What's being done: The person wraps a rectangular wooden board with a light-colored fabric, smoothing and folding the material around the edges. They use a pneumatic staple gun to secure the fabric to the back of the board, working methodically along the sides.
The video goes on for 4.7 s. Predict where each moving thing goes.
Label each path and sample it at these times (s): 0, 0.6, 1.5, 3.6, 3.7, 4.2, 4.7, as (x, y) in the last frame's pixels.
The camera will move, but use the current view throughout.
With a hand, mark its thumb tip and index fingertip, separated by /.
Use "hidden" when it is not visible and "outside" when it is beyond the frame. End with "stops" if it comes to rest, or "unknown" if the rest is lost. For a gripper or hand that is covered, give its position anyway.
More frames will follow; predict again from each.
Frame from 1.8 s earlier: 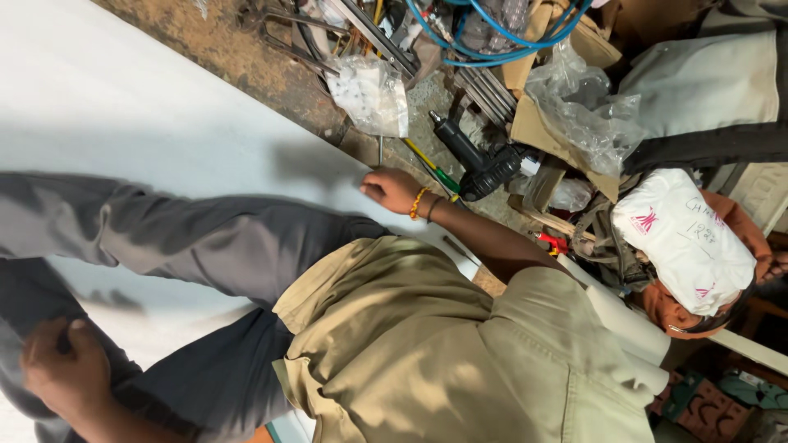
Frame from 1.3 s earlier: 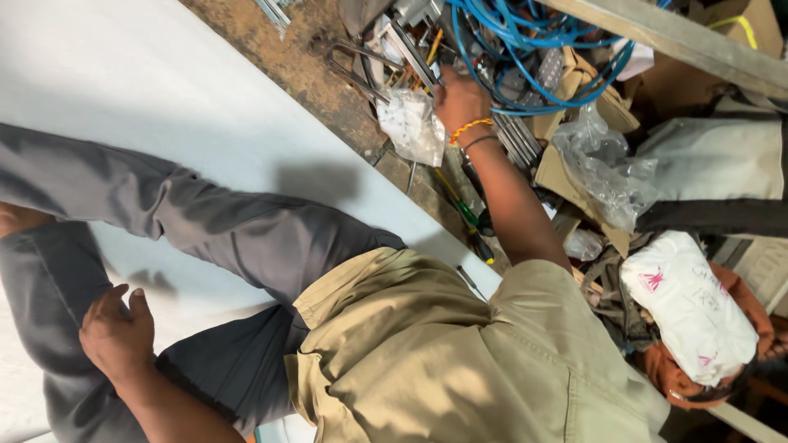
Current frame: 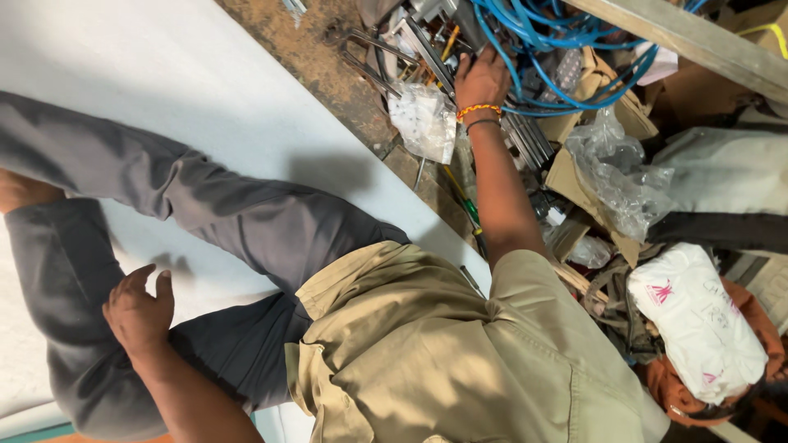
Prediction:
pneumatic staple gun: (438, 42) (454, 32) (234, 241) hidden outside (241, 256) (205, 64)
blue air hose: (560, 43) (560, 43) (601, 84) hidden (530, 199) (485, 90) outside
left hand: (165, 277)/(152, 271) (171, 267)/(156, 263) (251, 274)/(107, 314) unknown
right hand: (462, 50)/(498, 29) (472, 37)/(505, 12) (305, 213)/(304, 194) (426, 227)/(430, 189) (389, 244)/(391, 195) (294, 247)/(271, 230) (242, 94)/(229, 65)

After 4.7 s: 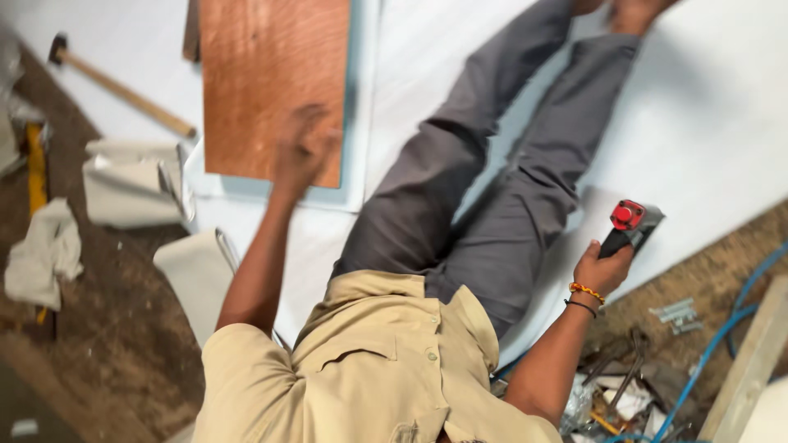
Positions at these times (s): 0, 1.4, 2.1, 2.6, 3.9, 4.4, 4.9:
pneumatic staple gun: (630, 229) (607, 232) stops
foam-backed wooden board: (273, 80) (292, 65) (288, 57) (368, 69) (397, 74) (413, 65) (424, 76)
light beige fabric sheet: (357, 123) (372, 79) (308, 197) (417, 192) (441, 210) (431, 245) (415, 234)
blue air hose: (708, 357) (703, 318) stops
left hand: (335, 137)/(325, 115) (241, 147)/(230, 151) (203, 172)/(199, 172) (318, 205)/(314, 209) (397, 163)/(388, 151) (494, 177)/(507, 143) (360, 36)/(349, 20)
right hand: (593, 241)/(621, 242) (371, 117)/(388, 106) (359, 114)/(370, 116) (470, 71)/(478, 61) (486, 178)/(493, 169) (540, 170)/(544, 175) (542, 165)/(548, 169)

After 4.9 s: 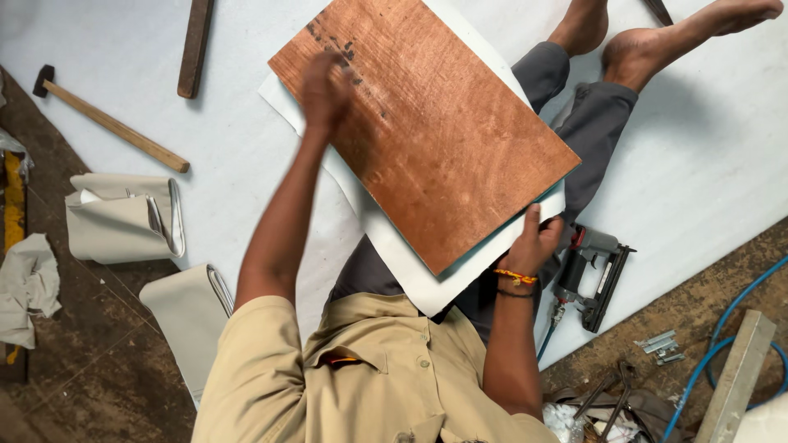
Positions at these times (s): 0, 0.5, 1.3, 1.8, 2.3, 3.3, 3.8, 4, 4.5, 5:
foam-backed wooden board: (422, 123) (496, 152) (496, 153) (484, 143) (492, 147) (466, 133) outside outside (250, 60) (269, 79)
light beige fabric sheet: (412, 273) (461, 260) (455, 256) (439, 242) (445, 245) (419, 224) (316, 41) (243, 68) outside (153, 57)
left hand: (357, 76)/(347, 61) (318, 78)/(311, 78) (365, 58)/(364, 56) (343, 49)/(336, 51) (359, 30)/(350, 33) (333, 65)/(326, 85) (372, 69)/(376, 70) (395, 81)/(393, 76) (393, 153)/(396, 154) (286, 168)/(257, 105)
right hand: (534, 205)/(539, 208) (622, 212)/(644, 211) (631, 214)/(650, 210) (630, 198)/(651, 192) (630, 191)/(656, 186) (599, 180)/(637, 162) unknown

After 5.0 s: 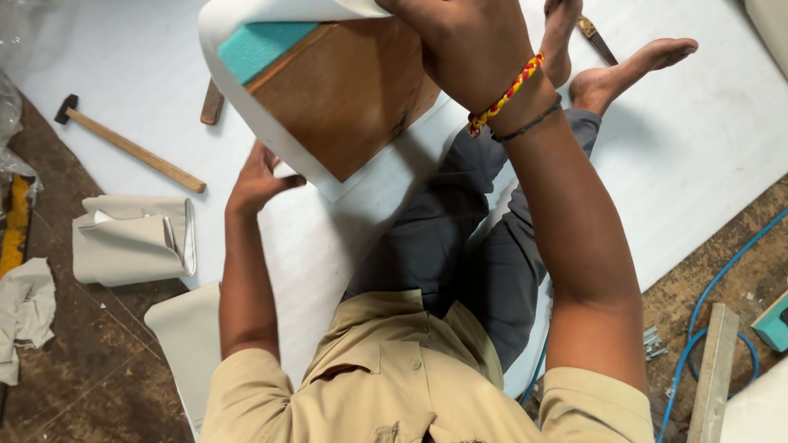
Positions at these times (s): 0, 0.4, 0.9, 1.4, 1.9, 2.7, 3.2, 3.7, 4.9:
foam-backed wooden board: (339, 89) (349, 94) (370, 111) (419, 118) (440, 113) (510, 152) (495, 134) (479, 107) (464, 92)
light beige fabric sheet: (252, 68) (242, 33) (326, 44) (396, 62) (443, 97) (503, 149) (485, 131) (471, 105) (462, 91)
left hand: (307, 184)/(280, 129) (201, 90)/outside outside (412, 102)/outside (489, 117)/outside (436, 136)/(432, 111) (583, 230)/(632, 149) (466, 109)/(483, 80) outside
right hand: (433, 16)/outside (431, 12)/outside (430, 16)/outside (447, 43)/(453, 5) outside (663, 72)/(640, 50) (629, 49)/(646, 21) outside outside

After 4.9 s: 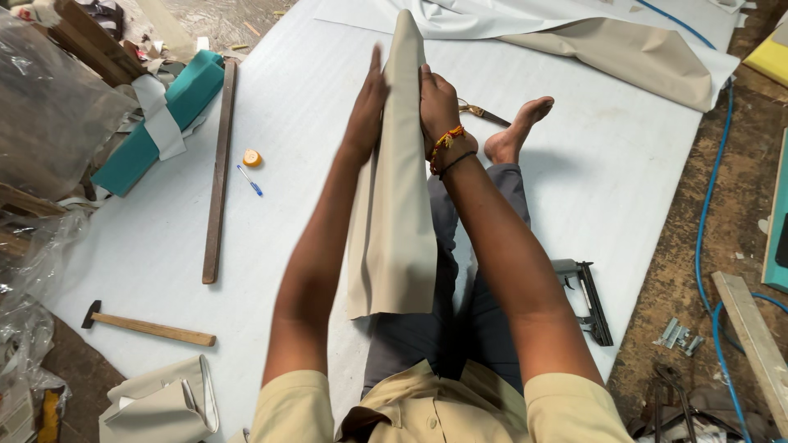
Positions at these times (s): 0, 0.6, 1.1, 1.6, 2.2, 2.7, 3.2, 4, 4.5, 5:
foam-backed wooden board: (396, 185) (411, 180) (410, 189) (377, 171) (344, 192) (355, 186) (397, 180) (378, 181) (361, 194) (333, 209)
light beige fabric sheet: (394, 185) (405, 187) (403, 177) (367, 170) (316, 187) (347, 193) (393, 180) (375, 181) (347, 187) (275, 218)
left hand: (381, 78)/(378, 52) (425, 28)/(416, 11) (456, 263)/(448, 201) (378, 299)/(399, 281) (343, 125)/(328, 67) (376, 146)/(370, 71) (354, 148)/(348, 131) (371, 123)/(355, 82) (359, 120)/(336, 79) (314, 142)/(318, 92)
right hand: (425, 63)/(406, 79) (436, 64)/(418, 79) (440, 67)/(423, 90) (399, 56)/(384, 80) (351, 59)/(340, 84) (382, 96)/(373, 114) (426, 94)/(417, 113) (401, 97)/(388, 118) (377, 96)/(370, 117) (324, 102)/(319, 120)

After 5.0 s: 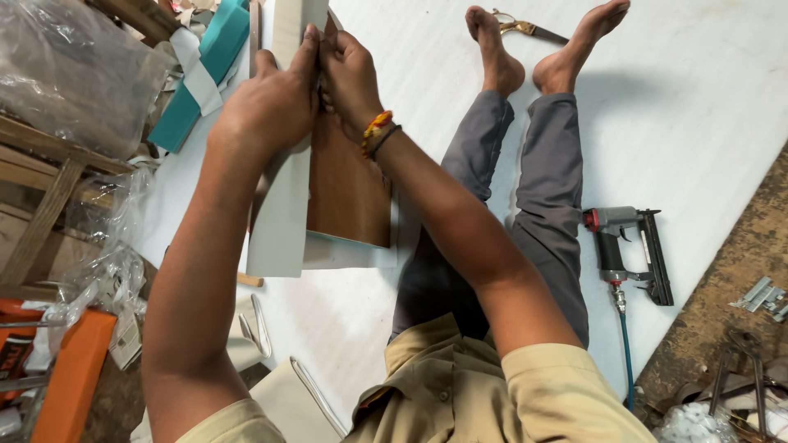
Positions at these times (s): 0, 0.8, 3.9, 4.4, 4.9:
pneumatic staple gun: (629, 250) (629, 250) (629, 250) (636, 246) (558, 110)
foam-backed wooden board: (342, 160) (363, 174) (325, 160) hidden hidden
light beige fabric sheet: (283, 172) (315, 203) (241, 211) hidden hidden
left hand: (308, 88)/(308, 27) (349, 88)/(347, 77) (276, 103)/(268, 101) unknown
right hand: (323, 38)/(322, 60) (352, 57)/(354, 76) (395, 107)/(397, 108) (606, 265)/(637, 260) (572, 158)/(579, 137)

